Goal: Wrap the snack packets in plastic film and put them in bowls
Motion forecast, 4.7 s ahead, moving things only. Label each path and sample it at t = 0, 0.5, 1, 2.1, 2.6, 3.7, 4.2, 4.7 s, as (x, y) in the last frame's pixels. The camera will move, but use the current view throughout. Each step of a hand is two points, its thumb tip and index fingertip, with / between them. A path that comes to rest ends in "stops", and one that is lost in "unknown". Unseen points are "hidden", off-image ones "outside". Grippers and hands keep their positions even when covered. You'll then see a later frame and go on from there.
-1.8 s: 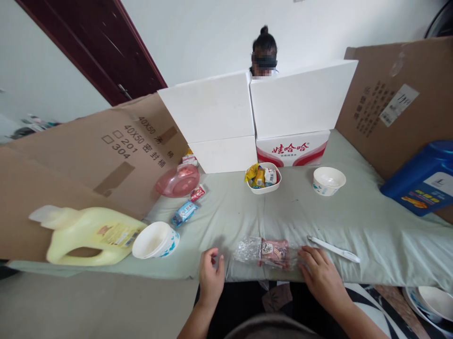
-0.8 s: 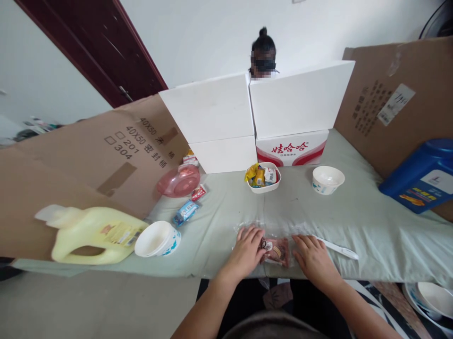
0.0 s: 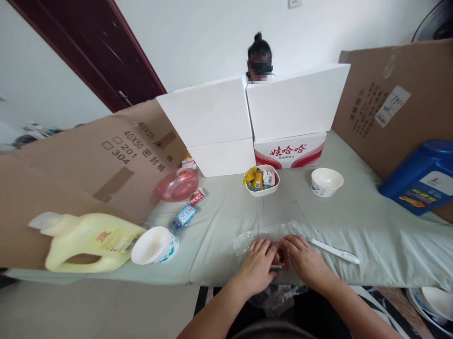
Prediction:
brown snack packet: (279, 255) (257, 181) (263, 178) stops
clear plastic film: (275, 247) (265, 252) (261, 250) (275, 247) (273, 249) (277, 242) (275, 244) (268, 243)
left hand: (275, 270)/(282, 247) (261, 191)/(256, 178) (260, 167)/(260, 168) (251, 297)/(257, 273) (242, 256)/(247, 260) (276, 256)/(281, 237) (272, 256)/(269, 229) (234, 262)/(241, 256)
right hand: (291, 252)/(280, 242) (290, 256)/(283, 241) (291, 256)/(284, 241) (294, 250)/(294, 234) (310, 276)/(310, 278) (312, 220)/(310, 216) (276, 246)/(281, 222) (303, 262)/(296, 253)

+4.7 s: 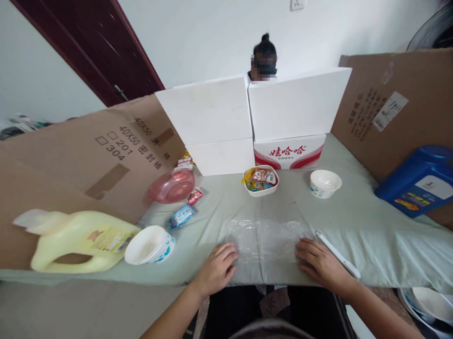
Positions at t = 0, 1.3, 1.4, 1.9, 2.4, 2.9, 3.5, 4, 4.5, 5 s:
clear plastic film: (266, 244) (265, 228) (263, 227) (266, 231) (282, 246) (279, 241) (280, 242) (278, 243) (277, 242) (276, 235)
left hand: (232, 263)/(239, 257) (261, 236)/(258, 219) (253, 236)/(249, 219) (282, 260)/(281, 240) (282, 262)/(285, 263) (272, 241)/(271, 228) (273, 243)/(276, 231) (274, 242)/(273, 222) (284, 271)/(277, 237) (272, 237)/(269, 222)
right hand: (301, 263)/(294, 254) (269, 241)/(265, 224) (276, 238)/(275, 221) (297, 243)/(291, 236) (294, 254)/(285, 251) (288, 257)/(284, 238) (291, 264)/(285, 256) (290, 265)/(281, 257) (281, 254)/(280, 257) (283, 235)/(279, 226)

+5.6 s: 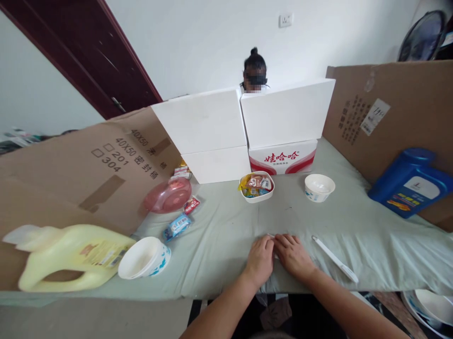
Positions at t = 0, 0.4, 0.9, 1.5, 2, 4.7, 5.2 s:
clear plastic film: (274, 246) (271, 246) (317, 185) hidden hidden hidden hidden
white oval bowl of snacks: (257, 187) (257, 187) (257, 187) (257, 187) (260, 194) (307, 165) (307, 165)
translucent red plastic bowl: (168, 196) (168, 196) (168, 196) (168, 196) (168, 196) (230, 187) (247, 189)
left hand: (272, 249)/(278, 246) (268, 256)/(273, 250) (270, 258)/(272, 252) (268, 261)/(272, 253) (267, 258)/(272, 253) (240, 199)/(243, 200) (233, 220)/(233, 209)
right hand: (277, 249)/(270, 241) (277, 257)/(273, 250) (318, 185)/(319, 184) (280, 193)/(277, 190) (266, 208)/(267, 205) unknown

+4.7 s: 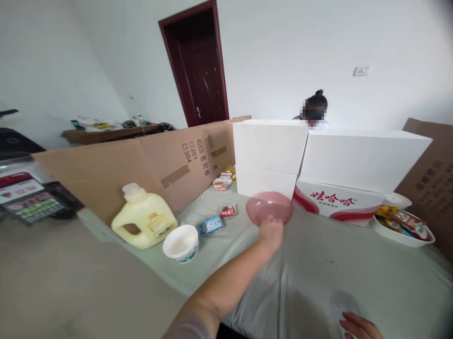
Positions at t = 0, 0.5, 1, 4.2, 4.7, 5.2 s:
translucent red plastic bowl: (269, 208) (284, 216) stops
white paper bowl with blue pattern: (180, 243) (180, 243) (228, 266) (355, 242) stops
pink snack packet: hidden hidden hidden hidden (221, 179) (275, 252)
clear plastic film: hidden hidden hidden hidden (221, 179) (275, 251)
left hand: (278, 225)/(279, 227) (269, 246)/(271, 234) (216, 287)/(221, 288) (231, 184)/(224, 178) (222, 176)/(220, 177) (267, 245)/(272, 245)

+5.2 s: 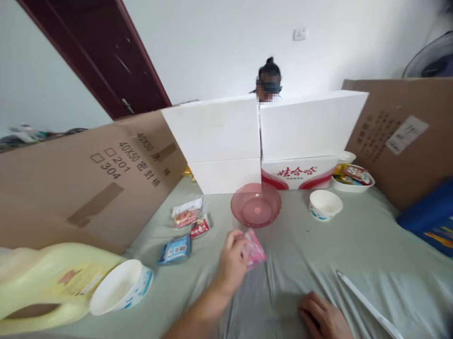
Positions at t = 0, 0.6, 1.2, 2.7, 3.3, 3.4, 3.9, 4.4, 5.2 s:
pink snack packet: (253, 249) (274, 284) (277, 290) (283, 287) (272, 260) (274, 261) (259, 207) stops
clear plastic film: (253, 248) (274, 286) (277, 291) (275, 290) (271, 292) (268, 294) (265, 290) (285, 285) (277, 303)
left hand: (243, 245)/(248, 243) (266, 287)/(273, 285) (274, 297)/(270, 294) (287, 310)/(276, 278) (262, 279)/(273, 256) (261, 271)/(270, 250) (255, 215)/(258, 204) outside/(265, 332) (237, 288)/(231, 268)
right hand: (302, 310)/(298, 316) (360, 297)/(354, 282) (297, 299)/(282, 288) (302, 332)/(294, 275) (301, 335)/(293, 276) (300, 334)/(293, 277) (300, 333)/(292, 276) (313, 264)/(319, 243) (322, 316)/(312, 318)

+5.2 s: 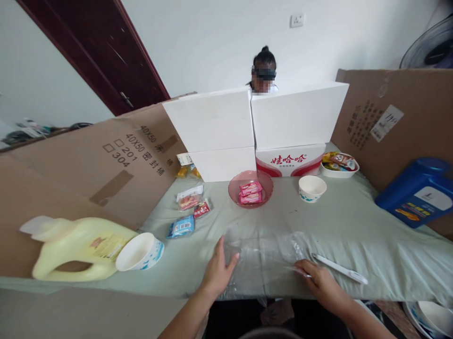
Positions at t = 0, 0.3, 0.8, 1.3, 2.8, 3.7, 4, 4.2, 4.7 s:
clear plastic film: (265, 263) (271, 260) (261, 258) (264, 261) (265, 264) (269, 253) stops
left hand: (233, 253)/(229, 239) (254, 276)/(263, 271) (247, 289)/(248, 269) (238, 251)/(236, 254) (232, 292)/(237, 277) (238, 245)/(239, 246) (241, 244)/(240, 246) (242, 243)/(240, 245) (270, 269)/(267, 246)
right hand: (300, 270)/(292, 273) (290, 271)/(286, 274) (289, 250)/(288, 255) (294, 249)/(290, 250) (301, 293)/(291, 273) (299, 247)/(297, 247) (301, 245)/(300, 248) (301, 243)/(300, 246) (279, 266)/(270, 249)

